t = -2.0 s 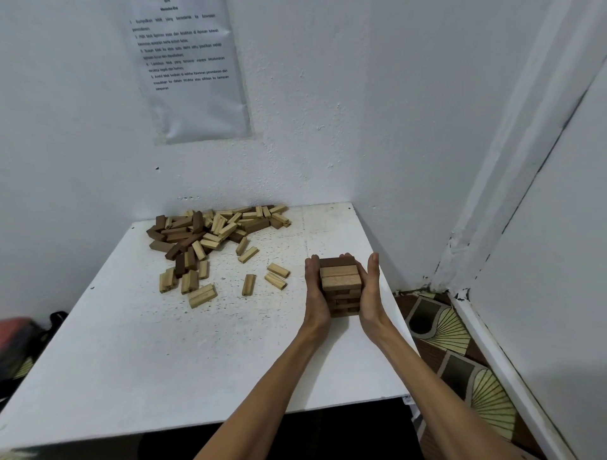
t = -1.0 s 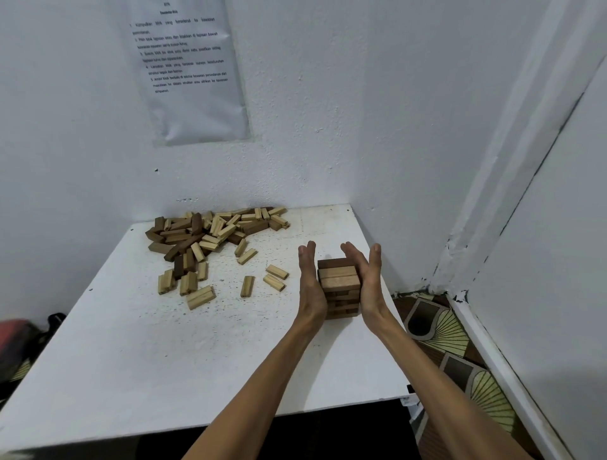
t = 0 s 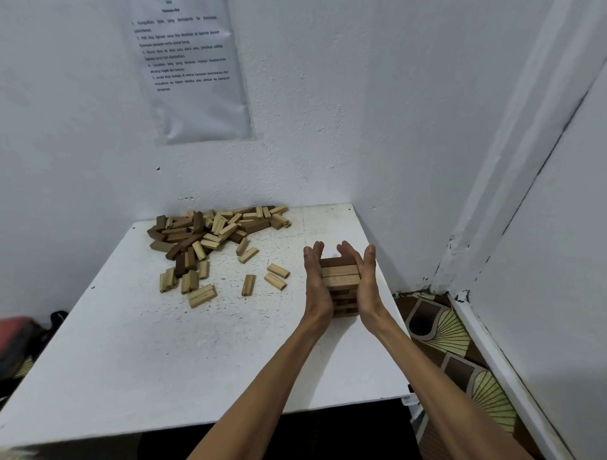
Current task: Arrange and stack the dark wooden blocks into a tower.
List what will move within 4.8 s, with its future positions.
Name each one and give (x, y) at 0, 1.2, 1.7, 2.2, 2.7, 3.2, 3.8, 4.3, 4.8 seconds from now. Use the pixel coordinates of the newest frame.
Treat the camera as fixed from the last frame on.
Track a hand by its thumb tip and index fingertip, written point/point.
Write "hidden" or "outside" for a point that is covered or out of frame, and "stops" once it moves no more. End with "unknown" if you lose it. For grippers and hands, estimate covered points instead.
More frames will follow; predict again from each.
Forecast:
dark brown wooden block: (180, 265) (180, 265) (180, 265) (180, 265) (181, 269) (175, 260) (168, 255) (163, 250) (175, 338)
medium brown wooden block: (175, 250) (175, 250) hidden hidden hidden hidden hidden hidden (196, 330)
tan brown wooden block: (190, 259) (190, 259) hidden hidden hidden (196, 259) (203, 260) (202, 259) (219, 341)
left hand: (309, 249)/(323, 241) (258, 260)/(263, 245) (179, 268)/(189, 259) (167, 255)/(174, 252) (179, 253)/(171, 258) (175, 263)/(164, 258) (175, 248)/(168, 250) (165, 258)/(163, 240) (187, 346)/(188, 324)
right hand: (369, 247)/(339, 243) (300, 249)/(297, 234) (219, 265)/(215, 247) (189, 256)/(187, 251) (193, 257)/(188, 250) (195, 256)/(203, 254) (205, 261)/(211, 255) (207, 259)/(205, 243) (230, 343)/(220, 311)

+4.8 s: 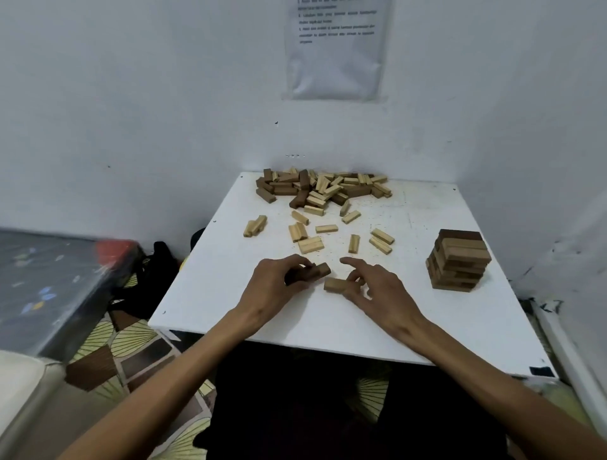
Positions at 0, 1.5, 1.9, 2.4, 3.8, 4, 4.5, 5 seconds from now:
dark brown wooden block: (298, 275) (315, 284) (317, 285) (341, 263) (451, 237) stops
medium brown wooden block: (316, 272) (327, 286) (329, 287) (355, 264) (467, 238) stops
tan brown wooden block: (339, 285) (340, 289) (342, 289) (369, 267) (482, 240) stops
left hand: (308, 284)/(310, 265) (327, 301)/(325, 269) (330, 303)/(328, 273) (355, 279)/(349, 250) (471, 252)/(461, 220) (470, 254)/(460, 221) (471, 253)/(458, 220) (457, 228)/(443, 215)
right hand: (346, 290)/(340, 260) (336, 306)/(331, 273) (336, 301)/(330, 275) (366, 279)/(358, 256) (477, 253)/(473, 219) (476, 254)/(473, 218) (477, 252)/(473, 216) (495, 245)/(479, 215)

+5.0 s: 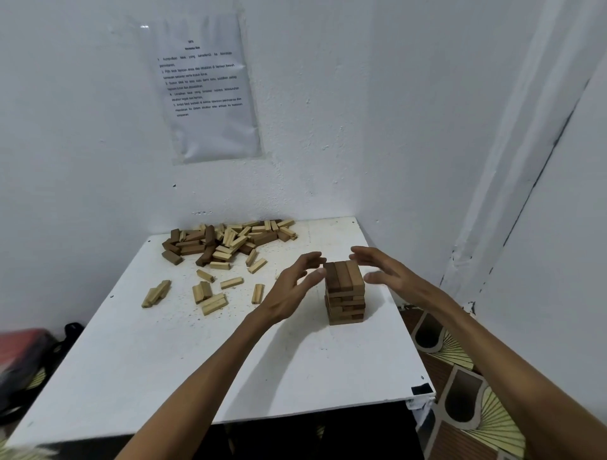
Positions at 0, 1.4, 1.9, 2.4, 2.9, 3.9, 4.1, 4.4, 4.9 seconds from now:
left hand: (324, 269)/(322, 255) (341, 312)/(329, 279) (341, 309)/(330, 280) (298, 269)/(306, 271) (313, 267)/(337, 266) (308, 263)/(339, 266) (311, 275)/(323, 273) (333, 316)/(325, 279) (334, 316)/(325, 280)
right hand: (361, 277)/(351, 250) (357, 311)/(352, 278) (356, 312)/(352, 278) (384, 263)/(362, 268) (375, 258)/(349, 259) (373, 261)/(340, 264) (383, 268)/(361, 264) (363, 312)/(356, 272) (357, 313)/(355, 274)

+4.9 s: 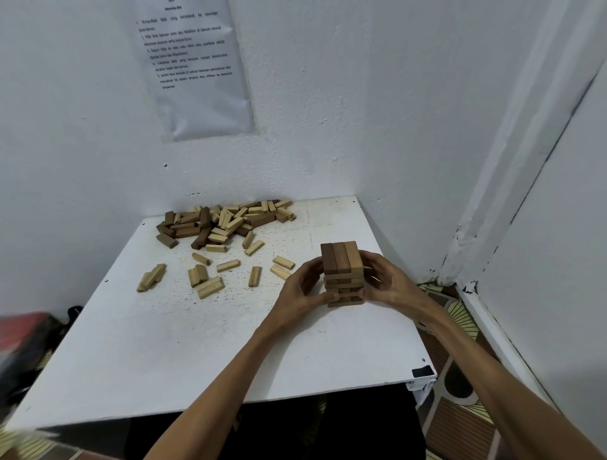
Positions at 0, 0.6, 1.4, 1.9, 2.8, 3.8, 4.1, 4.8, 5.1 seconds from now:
left hand: (333, 299)/(324, 262) (315, 251)/(315, 252) (301, 259)/(316, 265) (303, 257)/(334, 261) (305, 262)/(313, 260) (311, 247)/(341, 244) (315, 246)/(345, 247) (304, 238)/(318, 226) (312, 234)/(327, 227)
right hand: (357, 296)/(355, 255) (374, 253)/(362, 247) (375, 248)/(349, 247) (376, 249)/(352, 245) (375, 249)/(349, 250) (372, 245)/(349, 240) (372, 246)/(346, 241) (383, 232)/(354, 226) (377, 230)/(346, 227)

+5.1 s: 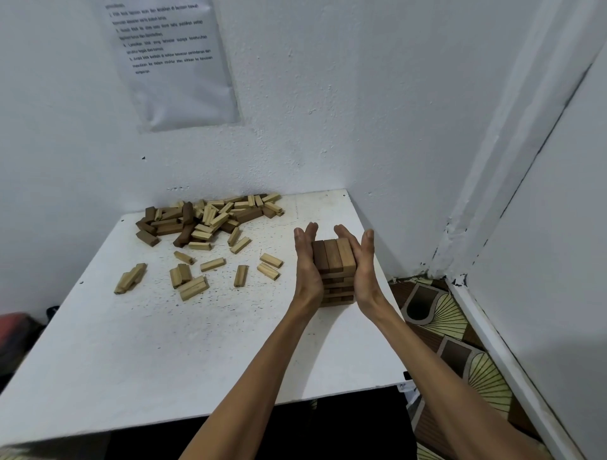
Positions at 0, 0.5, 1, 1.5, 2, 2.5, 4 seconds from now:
tan brown wooden block: (248, 214) (248, 214) (248, 214) (248, 214) (248, 214) (245, 214) (229, 318)
left hand: (300, 232)/(316, 224) (300, 230)/(316, 224) (288, 234)/(309, 228) (285, 221)/(289, 217) (201, 247)/(207, 234) (212, 228)/(221, 231) (190, 314)/(198, 300)
right hand: (367, 227)/(336, 223) (363, 229)/(331, 226) (367, 228)/(342, 227) (334, 210)/(330, 207) (246, 238)/(239, 223) (253, 224)/(250, 216) (216, 325)/(221, 322)

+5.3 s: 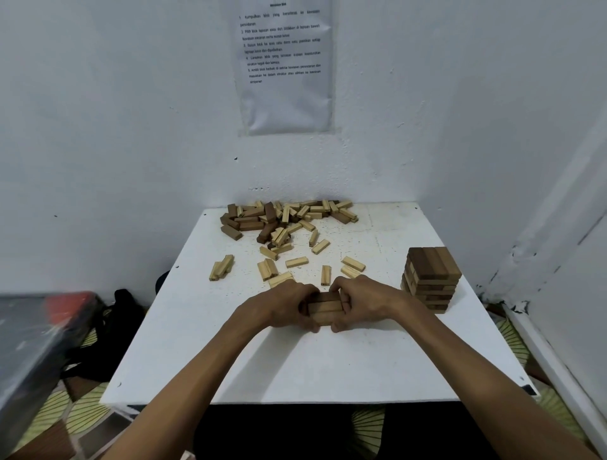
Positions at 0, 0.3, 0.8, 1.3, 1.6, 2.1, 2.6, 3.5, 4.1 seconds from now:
dark reddish wooden block: (324, 297) (325, 296) (324, 296) (322, 297) (321, 276) (385, 241) (435, 243) (436, 248) (438, 247)
brown wooden block: (325, 307) (326, 307) (325, 306) (325, 308) (322, 284) (387, 250) (437, 252) (438, 256) (440, 256)
tan brown wooden block: (327, 318) (327, 317) (325, 317) (326, 318) (323, 292) (388, 259) (439, 261) stops
left hand: (317, 328)/(318, 298) (315, 325)/(315, 297) (322, 322)/(318, 292) (319, 324)/(320, 303) (314, 303)/(317, 280) (375, 270)/(377, 248) (430, 272)/(422, 246) (429, 276)/(425, 250) (433, 276)/(430, 252)
right hand: (331, 328)/(332, 293) (333, 325)/(332, 293) (334, 324)/(332, 293) (335, 323)/(329, 299) (336, 298)/(328, 275) (401, 264)/(392, 243) (453, 268)/(441, 246) (454, 273)/(442, 250) (453, 274)/(441, 251)

